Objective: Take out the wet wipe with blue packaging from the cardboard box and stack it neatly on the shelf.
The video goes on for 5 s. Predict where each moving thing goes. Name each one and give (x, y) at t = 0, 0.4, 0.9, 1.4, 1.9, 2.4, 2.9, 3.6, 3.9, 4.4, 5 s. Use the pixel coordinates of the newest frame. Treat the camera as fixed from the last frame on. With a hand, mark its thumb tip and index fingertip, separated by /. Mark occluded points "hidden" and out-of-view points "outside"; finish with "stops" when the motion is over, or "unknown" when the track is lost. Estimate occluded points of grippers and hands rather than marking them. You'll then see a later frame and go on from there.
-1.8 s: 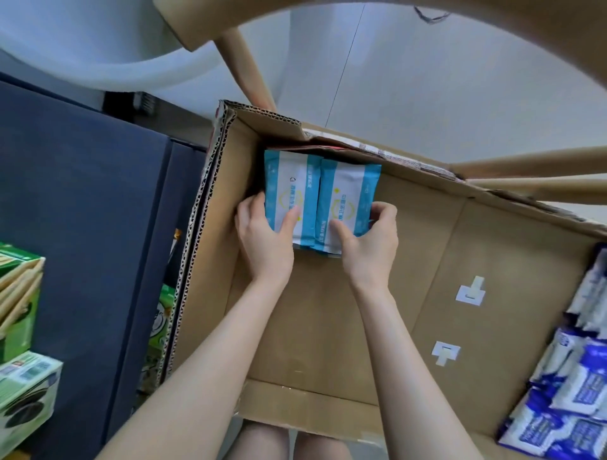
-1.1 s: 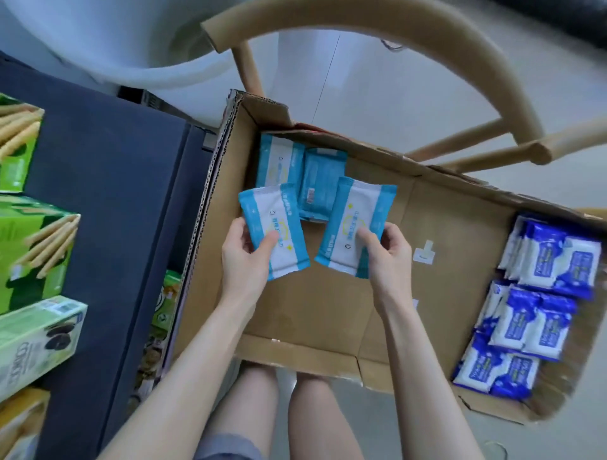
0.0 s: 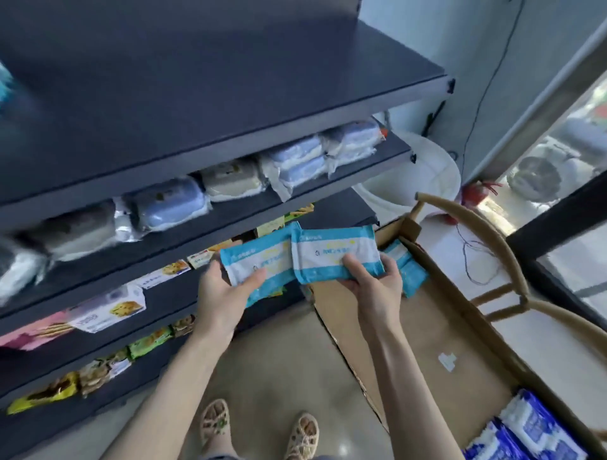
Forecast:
light blue wet wipe pack: (261, 266) outside outside outside hidden hidden hidden hidden hidden hidden hidden
light blue wet wipe pack: (337, 253) (134, 177) outside outside outside outside outside stops
left hand: (265, 268)/(252, 253) outside outside outside outside outside outside (55, 152)/(59, 122) (265, 296)/(272, 273) (383, 343)/(391, 317) (404, 243)/(408, 237)
right hand: (347, 253)/(361, 249) (130, 171)/(142, 171) outside outside outside outside outside (123, 156)/(136, 135) (306, 297)/(314, 274) (416, 367)/(424, 350) (428, 259)/(431, 258)

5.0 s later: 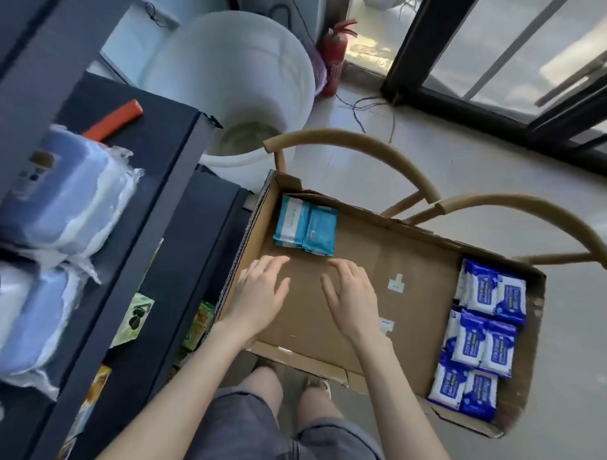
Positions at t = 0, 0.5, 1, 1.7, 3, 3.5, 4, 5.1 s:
light blue wet wipe pack: (292, 222) (292, 222) (293, 218) (293, 232) outside hidden hidden hidden
light blue wet wipe pack: (321, 230) (321, 230) (320, 225) (324, 236) outside hidden hidden hidden
left hand: (287, 274)/(288, 253) (290, 231)/(281, 217) (295, 224)/(278, 220) (296, 233)/(294, 229) outside unknown
right hand: (326, 275)/(329, 261) (319, 229)/(326, 222) (311, 231)/(332, 226) (324, 236)/(324, 234) outside unknown

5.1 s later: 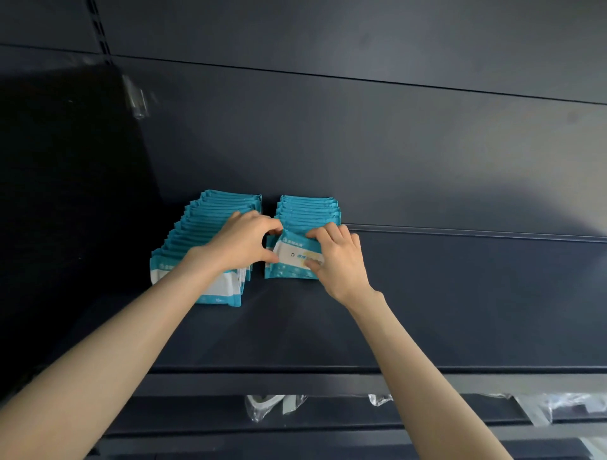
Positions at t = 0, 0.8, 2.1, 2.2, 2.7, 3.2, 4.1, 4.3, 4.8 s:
left hand: (283, 255)/(284, 225) (294, 257)/(289, 231) outside outside outside outside outside outside outside
right hand: (309, 258)/(309, 233) (317, 269)/(325, 230) outside outside outside outside outside outside outside

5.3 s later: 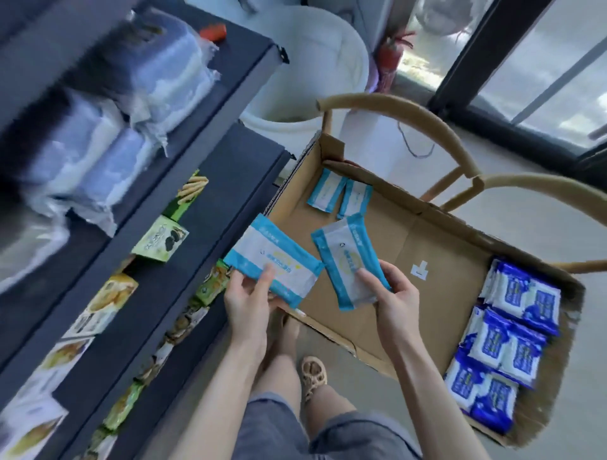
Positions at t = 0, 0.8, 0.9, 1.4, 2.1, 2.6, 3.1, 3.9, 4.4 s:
light blue wet wipe pack: (273, 260) outside hidden hidden hidden hidden hidden hidden hidden
light blue wet wipe pack: (350, 261) outside hidden hidden hidden hidden hidden hidden hidden
left hand: (272, 266)/(266, 258) outside unknown
right hand: (359, 270)/(361, 262) outside unknown

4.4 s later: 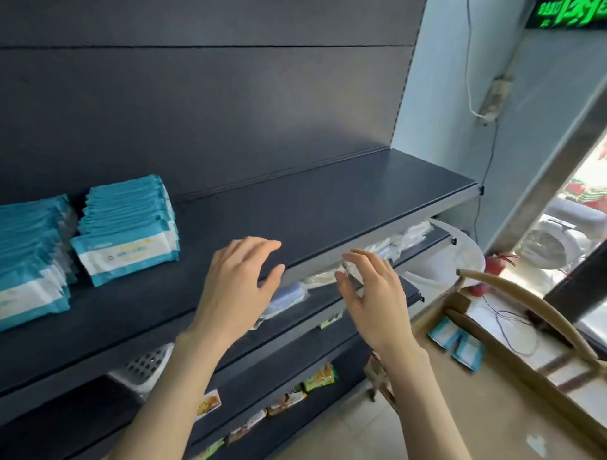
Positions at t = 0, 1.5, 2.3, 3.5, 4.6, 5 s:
light blue wet wipe pack: (445, 333) (445, 333) (447, 333) (463, 365) (189, 299) (117, 256)
light blue wet wipe pack: (469, 351) (469, 351) (471, 352) (505, 376) (252, 263) (180, 236)
left hand: (278, 265)/(276, 247) (465, 325)/(464, 321) (447, 341)/(433, 326) (451, 362)/(453, 362) (166, 295)/(157, 276) (107, 253)/(102, 243)
right hand: (339, 274)/(341, 257) (497, 337)/(498, 337) (463, 352)/(481, 360) (510, 390)/(514, 383) (279, 268)/(282, 257) (209, 237)/(219, 224)

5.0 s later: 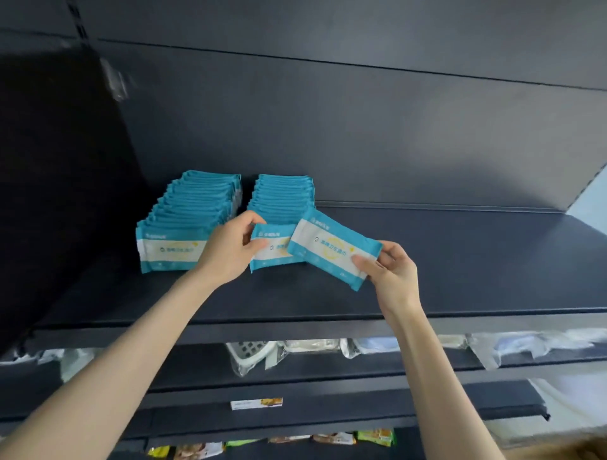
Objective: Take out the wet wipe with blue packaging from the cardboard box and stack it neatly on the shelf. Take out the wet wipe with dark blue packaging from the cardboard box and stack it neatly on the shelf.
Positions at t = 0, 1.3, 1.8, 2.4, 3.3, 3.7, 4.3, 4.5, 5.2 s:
light blue wet wipe pack: (335, 248) (273, 248) (273, 249) (273, 250) (273, 250) hidden hidden hidden hidden
left hand: (266, 238)/(266, 228) (264, 247)/(251, 225) (263, 254)/(254, 221) (261, 257)/(256, 222) (375, 277)/(369, 259) outside unknown
right hand: (354, 255)/(367, 247) (292, 255)/(316, 222) (292, 255)/(314, 222) (296, 251)/(310, 216) (426, 295)/(436, 278) outside unknown

